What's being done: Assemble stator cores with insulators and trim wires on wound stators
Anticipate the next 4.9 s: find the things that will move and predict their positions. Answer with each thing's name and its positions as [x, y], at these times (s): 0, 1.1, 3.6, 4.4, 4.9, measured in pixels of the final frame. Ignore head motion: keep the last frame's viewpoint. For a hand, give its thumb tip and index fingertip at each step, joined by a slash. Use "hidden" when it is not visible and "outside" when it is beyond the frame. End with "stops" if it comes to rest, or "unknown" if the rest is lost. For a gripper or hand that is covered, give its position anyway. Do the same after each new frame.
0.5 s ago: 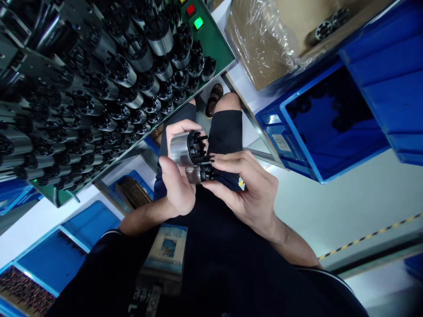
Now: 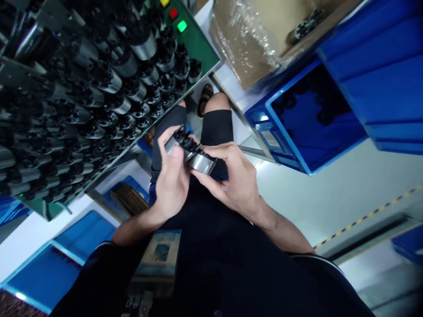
pair of steel stator cores: [190, 152] [191, 167] [183, 158] [179, 159] [181, 165]
black plastic insulators: hidden hidden [247, 157] [200, 172] hidden
left hand: [176, 143]/[175, 132] [190, 148]/[193, 150] [181, 134]/[194, 133] [149, 136]/[195, 135] [167, 144]/[193, 136]
right hand: [192, 175]/[197, 155] [280, 138]/[283, 136] [255, 160]/[233, 149] [196, 190]/[199, 176] unknown

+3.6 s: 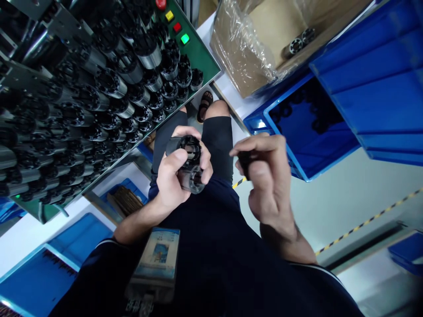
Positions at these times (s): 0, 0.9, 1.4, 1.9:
pair of steel stator cores: [187, 162] [184, 163] [184, 168] [52, 157]
black plastic insulators: [247, 163] [202, 176] hidden hidden
left hand: [186, 140]/[197, 138] [156, 140]/[199, 141] [172, 148]/[196, 141] [73, 162]/[68, 142]
right hand: [255, 166]/[234, 154] [198, 193]/[201, 179] unknown

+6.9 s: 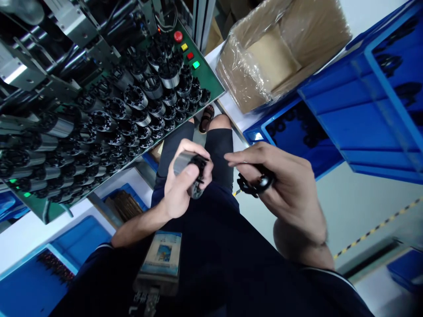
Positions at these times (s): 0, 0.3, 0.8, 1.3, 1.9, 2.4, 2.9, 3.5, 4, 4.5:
pair of steel stator cores: [192, 173] [192, 164] [192, 158] [195, 159] [200, 173] [199, 178] [200, 173] [226, 173] [222, 172] [207, 155]
black plastic insulators: [254, 180] [218, 183] [208, 174] [205, 177] hidden hidden hidden hidden hidden hidden
black plastic insulators: hidden hidden hidden hidden hidden hidden [303, 137] [247, 164] [237, 164] [221, 166]
left hand: [197, 164]/[206, 159] [172, 140]/[198, 146] [161, 129]/[200, 136] [176, 123]/[202, 136] [200, 147]/[203, 157] [195, 161]/[206, 165] [201, 154]/[203, 159] [218, 150]/[229, 146] [234, 168]/[238, 157] [208, 130]/[211, 135]
right hand: [233, 170]/[220, 166] [214, 176]/[217, 174] [205, 191]/[210, 162] [203, 189]/[203, 171] [198, 194]/[201, 177] [269, 134]/[273, 134] [295, 134]/[293, 131] [243, 164]/[251, 147] [232, 169]/[243, 151] [222, 183]/[223, 170]

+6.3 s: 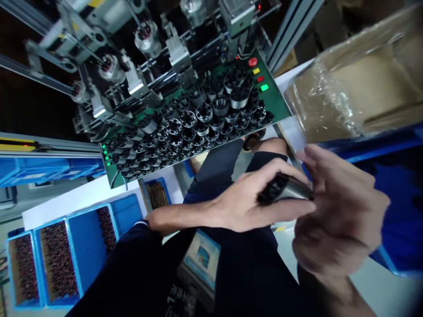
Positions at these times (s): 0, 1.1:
pair of steel stator cores: [286, 189] [167, 103]
left hand: [319, 229]/[315, 190] [170, 101]/[170, 91]
right hand: [338, 240]/[319, 160] [240, 226]/[229, 210]

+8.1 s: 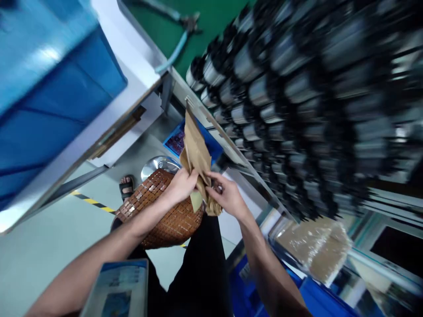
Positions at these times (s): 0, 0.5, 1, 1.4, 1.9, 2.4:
brown and yellow paper sheets: [196, 154] [206, 290] outside [410, 294] [388, 257] [328, 225]
crumpled brown paper: [213, 204] outside outside outside outside outside
left hand: [199, 170]/[203, 175] outside outside outside/[388, 300] [361, 287]/[356, 273] [310, 251]/[309, 240]
right hand: [207, 188]/[204, 177] outside outside outside outside outside

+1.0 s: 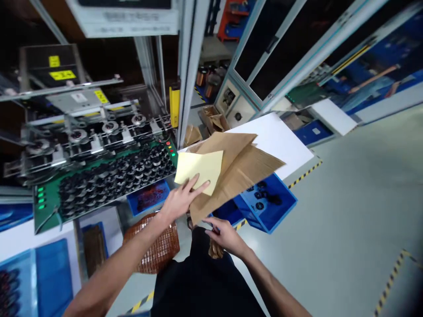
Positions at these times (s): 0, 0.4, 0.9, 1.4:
brown and yellow paper sheets: [223, 169] [208, 155] [208, 144] [206, 150]
crumpled brown paper: [215, 249] [248, 230] [253, 236] [253, 234]
left hand: [187, 195]/[205, 183] [212, 169]/[213, 161] [225, 158]/[222, 155] [218, 165]/[216, 161]
right hand: [206, 231]/[200, 223] [240, 216]/[232, 206] [248, 222]/[241, 206] [248, 220]/[240, 205]

